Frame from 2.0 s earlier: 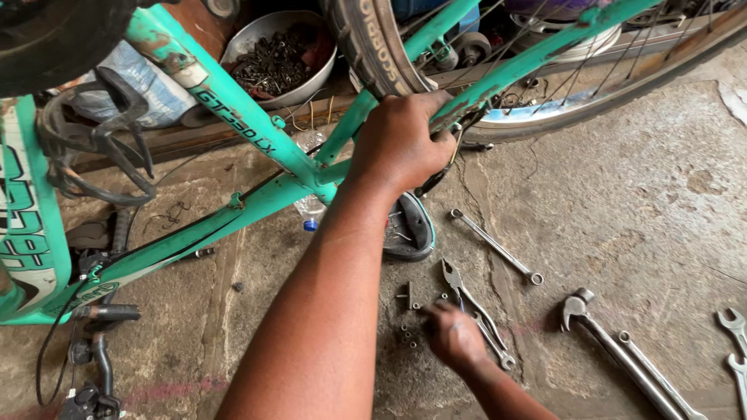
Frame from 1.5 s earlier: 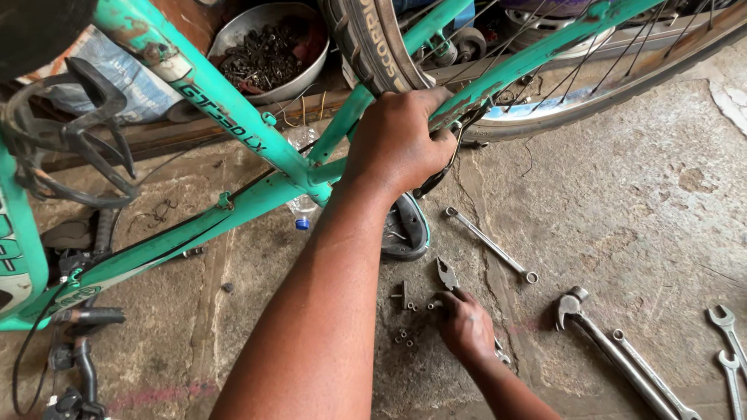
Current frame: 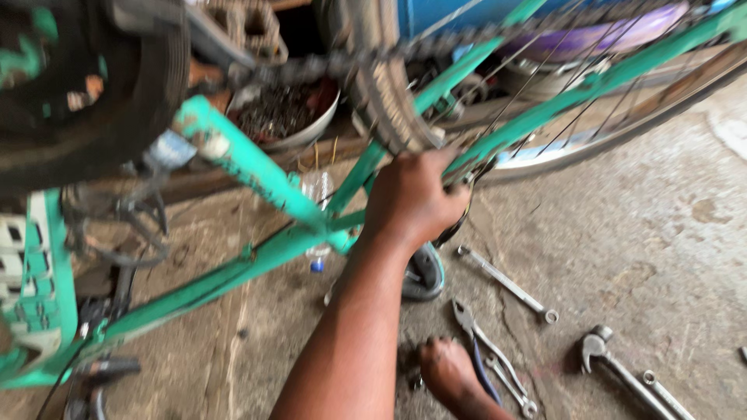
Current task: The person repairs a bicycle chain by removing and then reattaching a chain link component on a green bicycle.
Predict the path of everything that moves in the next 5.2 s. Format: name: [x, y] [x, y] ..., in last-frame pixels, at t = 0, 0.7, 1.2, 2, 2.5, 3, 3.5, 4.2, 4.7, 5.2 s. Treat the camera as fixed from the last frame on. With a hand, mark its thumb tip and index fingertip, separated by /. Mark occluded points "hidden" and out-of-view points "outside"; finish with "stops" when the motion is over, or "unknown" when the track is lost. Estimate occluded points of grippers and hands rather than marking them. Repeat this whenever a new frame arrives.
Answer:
small metal spacer washer: hidden hidden hidden hidden [493, 192] hidden hidden [471, 182] stops
small silver nut: hidden hidden hidden hidden hidden hidden hidden hidden [498, 213] [501, 194]
black bicycle brake caliper: [461, 210] [463, 209] [461, 209] [463, 209] [465, 217] [458, 222] [457, 226] [463, 212] stops
right hand: [430, 362]/[430, 361] [443, 344]/[440, 347] [436, 342]/[436, 345] [432, 362]/[442, 358] [488, 199]/[492, 190] [474, 189]/[477, 169] [474, 191]/[476, 172] [463, 340]/[452, 336] [504, 228]/[505, 218] [506, 203]/[494, 182]

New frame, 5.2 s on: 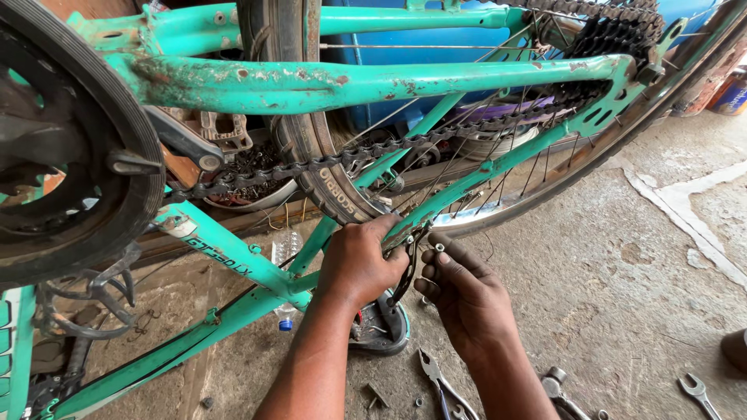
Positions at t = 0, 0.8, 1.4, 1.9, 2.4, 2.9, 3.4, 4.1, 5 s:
small silver nut: [439, 247] hidden hidden hidden hidden [436, 246] [424, 243] hidden hidden
right hand: [443, 255]/[434, 236] [413, 245]/[417, 233] [421, 246]/[419, 234] [412, 247]/[414, 230] [456, 247]/[447, 238] [441, 252]/[438, 238] [430, 253]/[428, 238] [412, 243]/[415, 233] [412, 245]/[417, 238]

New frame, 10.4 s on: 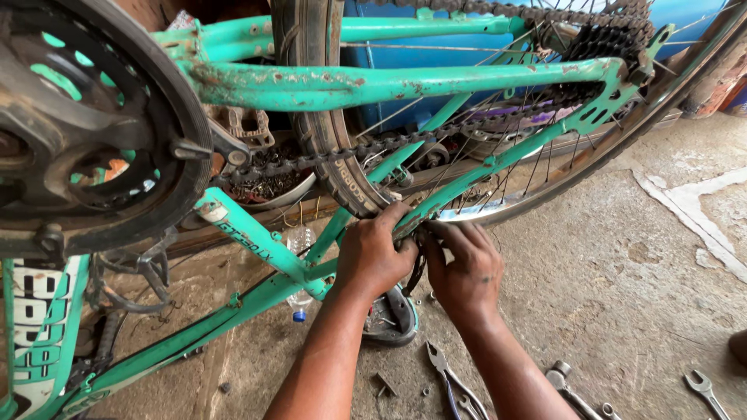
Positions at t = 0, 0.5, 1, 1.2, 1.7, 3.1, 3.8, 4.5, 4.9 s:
small silver open-end wrench: [474, 404] [474, 404] [474, 404] [474, 404] [474, 404] [474, 404] [474, 404] [474, 404] [467, 391]
black bicycle brake caliper: [417, 266] [414, 265] [416, 266] [412, 269] [410, 245] [407, 245] [406, 248] [412, 236] [414, 238]
left hand: [407, 239]/[409, 208] [408, 240]/[410, 213] [408, 241]/[405, 204] [406, 239]/[395, 193] [412, 239]/[385, 204] [410, 267]/[398, 197] [401, 267]/[405, 208] [399, 267]/[401, 200] [399, 265]/[406, 210]
right hand: [424, 235]/[427, 224] [423, 234]/[425, 228] [425, 237]/[428, 225] [420, 236]/[435, 230] [407, 257]/[410, 263] [418, 231]/[425, 221] [416, 233]/[422, 223] [455, 254]/[457, 250] [473, 406]/[476, 404]

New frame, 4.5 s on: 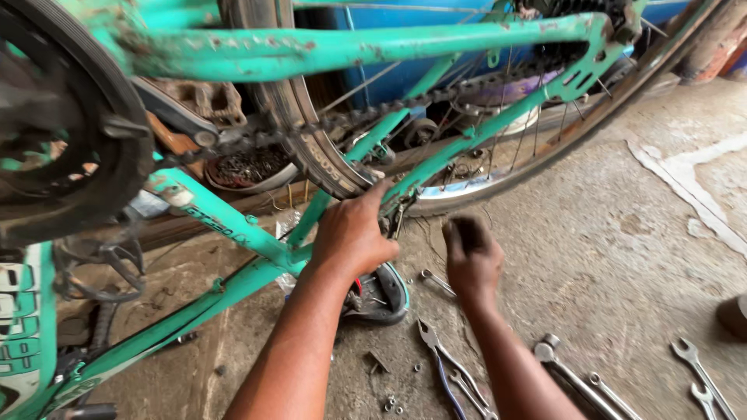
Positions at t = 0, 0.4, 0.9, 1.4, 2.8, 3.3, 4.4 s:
small silver open-end wrench: [472, 396] [462, 376] [455, 359] [415, 217] [408, 212] [404, 208] [403, 253]
left hand: [383, 249]/[383, 180] [382, 246]/[389, 190] [375, 246]/[390, 189] [376, 243]/[388, 188] [379, 244]/[389, 185] [398, 241]/[355, 193] [380, 242]/[363, 201]
right hand: [442, 234]/[445, 230] [466, 383]/[469, 381] [455, 361]/[459, 361] [421, 222]/[419, 212] [421, 207]/[425, 204] [428, 206]/[433, 198] [460, 231]/[475, 218]

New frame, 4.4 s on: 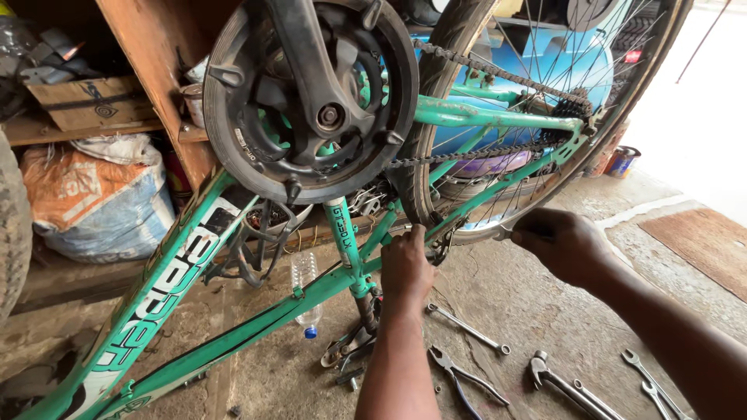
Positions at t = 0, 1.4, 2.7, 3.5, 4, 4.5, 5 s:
small silver open-end wrench: [511, 234] [474, 230] [453, 247] [453, 244] [465, 236] [457, 242] [465, 231]
left hand: [432, 259]/[421, 226] [440, 257]/[439, 211] [437, 265]/[434, 210] [441, 266]/[437, 213] [443, 264]/[438, 210] [437, 262]/[437, 213] [447, 268]/[436, 211]
right hand: [514, 238]/[519, 232] [484, 228]/[480, 226] [457, 252]/[445, 263] [462, 246]/[458, 256] [469, 238]/[466, 242] [464, 239]/[458, 248] [470, 231]/[469, 235]

